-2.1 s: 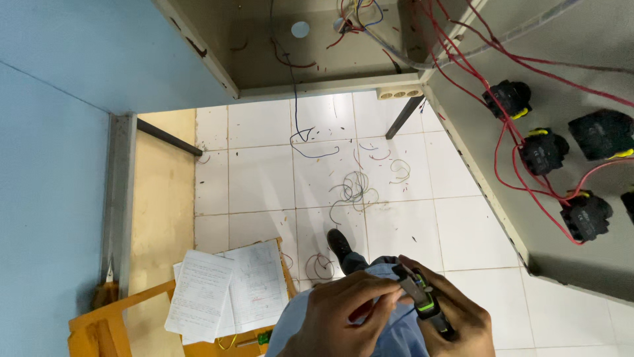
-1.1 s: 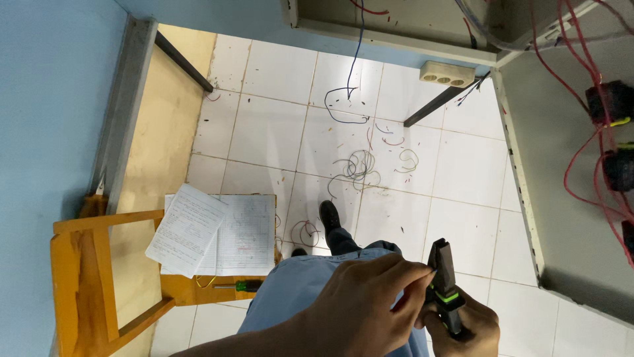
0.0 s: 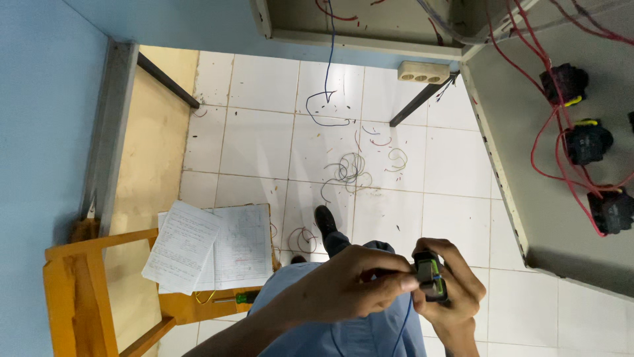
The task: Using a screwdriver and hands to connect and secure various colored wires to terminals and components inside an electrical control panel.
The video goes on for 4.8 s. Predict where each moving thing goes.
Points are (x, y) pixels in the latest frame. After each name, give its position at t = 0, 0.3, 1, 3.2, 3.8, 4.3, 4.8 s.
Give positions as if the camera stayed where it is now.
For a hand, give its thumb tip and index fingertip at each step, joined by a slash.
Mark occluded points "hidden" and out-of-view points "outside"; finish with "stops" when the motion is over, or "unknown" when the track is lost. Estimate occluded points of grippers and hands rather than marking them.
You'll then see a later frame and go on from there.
green and black pliers: (429, 275) (388, 232) (377, 205) (205, 314) (206, 312) (216, 310) (216, 310)
short blue wire: (401, 327) (340, 329) (296, 296) hidden hidden outside (247, 350)
left hand: (412, 280)/(406, 295) (380, 232)/(394, 251) (265, 242)/(287, 247) unknown
right hand: (413, 272)/(421, 272) (372, 265)/(372, 271) (359, 233)/(356, 225) (202, 320)/(202, 314) (203, 324)/(202, 312) outside (243, 345)/(233, 346)

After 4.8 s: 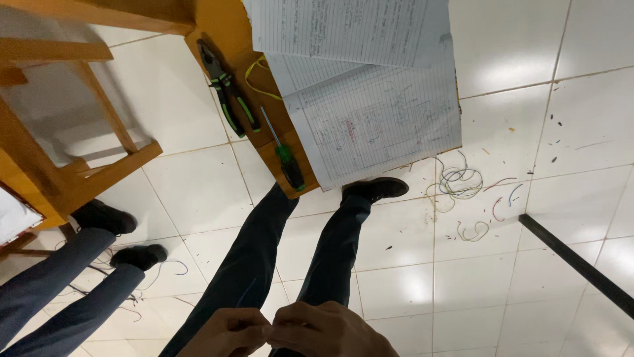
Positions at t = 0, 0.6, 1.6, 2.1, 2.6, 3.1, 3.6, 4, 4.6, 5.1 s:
short blue wire: (246, 295) (283, 289) (358, 280) (393, 265) (346, 268) (369, 264) (397, 259) hidden hidden hidden
left hand: (273, 328)/(268, 341) (329, 336)/(335, 338) (392, 269)/(397, 260) (413, 292)/(420, 261) (415, 301)/(413, 297) (415, 292)/(415, 301) (425, 284)/(421, 284) (437, 292)/(437, 288) outside unknown
right hand: (272, 343)/(263, 329) (342, 325)/(352, 325) (401, 270)/(407, 273) (426, 277)/(431, 275) (416, 295)/(422, 296) (423, 288)/(423, 290) (435, 280)/(434, 280) (449, 292)/(451, 289) outside outside

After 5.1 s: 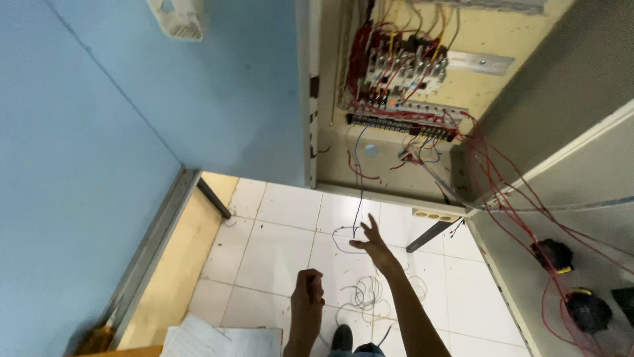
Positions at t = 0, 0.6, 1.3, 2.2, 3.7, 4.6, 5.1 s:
long blue wire: (357, 213) (413, 206) (408, 194) (383, 126) (371, 110) (373, 102) (375, 99)
left hand: (317, 291)/(322, 279) (369, 173)/(386, 153) (389, 139)/(393, 140) (382, 111)/(375, 108) (369, 38)/(374, 46) (375, 24)/(379, 36) (388, 28)/(386, 33)
right hand: (351, 244)/(368, 214) (430, 233)/(418, 237) (449, 185)/(446, 166) (406, 112)/(415, 95) (419, 25)/(412, 16) (382, 24)/(379, 19) (386, 18)/(390, 12)

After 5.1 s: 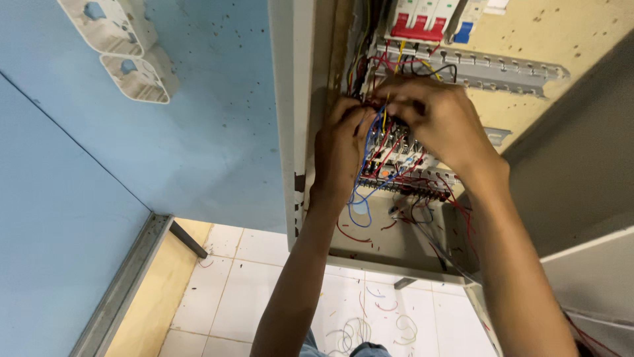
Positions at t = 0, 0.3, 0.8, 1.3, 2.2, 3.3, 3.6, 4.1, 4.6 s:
short blue wire: hidden hidden (351, 206) (354, 207) (353, 208) (328, 317) (316, 291) (296, 253) (302, 250)
long blue wire: (364, 169) (364, 172) (450, 131) (447, 86) (371, 152) (344, 201) (353, 223) (368, 215) (363, 211)
left hand: (380, 112)/(377, 114) (390, 124)/(379, 119) (379, 113)/(373, 122) (381, 116)/(378, 116) (378, 111)/(376, 115) (312, 298)/(321, 288) (361, 244)/(345, 204) (355, 235)/(368, 229) (363, 216)/(366, 212)
right hand: (378, 109)/(383, 102) (370, 156)/(366, 154) (520, 179)/(510, 176) (504, 127)/(480, 116) (469, 177)/(450, 163) (348, 200)/(342, 201) (365, 221)/(359, 216) (379, 196)/(379, 188) (371, 187)/(372, 185)

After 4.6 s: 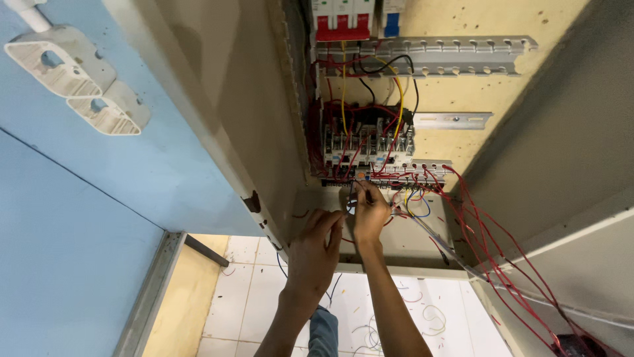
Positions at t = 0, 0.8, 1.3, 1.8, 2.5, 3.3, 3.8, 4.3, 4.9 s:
short blue wire: (280, 264) (285, 261) (294, 266) (287, 261) (274, 261) (261, 262) (252, 263) hidden hidden
long blue wire: (348, 213) (350, 237) (350, 243) (346, 255) (345, 258) (336, 282) (339, 253) (374, 212) (393, 161)
left hand: (340, 222)/(344, 217) (351, 195)/(352, 194) (343, 189)/(345, 180) (351, 191)/(348, 183) (354, 177)/(345, 172) (317, 192)/(312, 182) (310, 189)/(310, 173) (307, 174)/(323, 164) (315, 179)/(313, 164)
right hand: (360, 186)/(360, 183) (358, 182)/(357, 182) (358, 186)/(358, 182) (357, 188)/(356, 184) (353, 187)/(357, 185) (326, 188)/(327, 197) (304, 176)/(302, 165) (307, 168)/(299, 155) (361, 84)/(349, 73)

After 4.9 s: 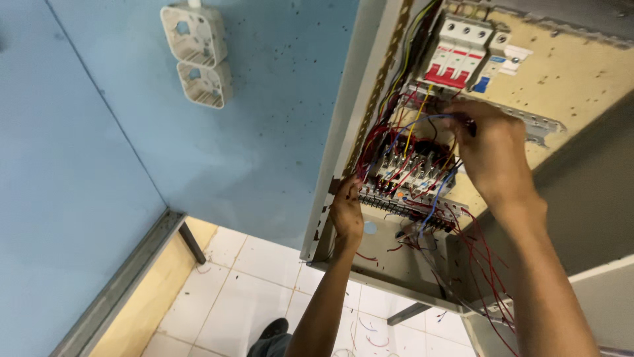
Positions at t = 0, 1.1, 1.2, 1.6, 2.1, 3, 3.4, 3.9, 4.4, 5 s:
long blue wire: (441, 188) (401, 104) (403, 103) (405, 98) (403, 101) (403, 102) (403, 104) (391, 125) (394, 115) (395, 133)
left hand: (353, 191)/(357, 177) (361, 198)/(367, 176) (362, 197)/(368, 176) (359, 182)/(365, 176) (354, 192)/(364, 180) (360, 174)/(362, 169) (363, 194)/(368, 172) (362, 205)/(362, 180) (380, 147)/(382, 108) (384, 150)/(384, 105)
right hand: (451, 119)/(444, 109) (427, 110)/(421, 107) (431, 107)/(425, 105) (430, 106)/(425, 105) (429, 109)/(427, 103) (417, 115)/(419, 106) (423, 114)/(420, 106) (414, 116)/(411, 112) (414, 119)/(413, 111) (408, 120)/(408, 116)

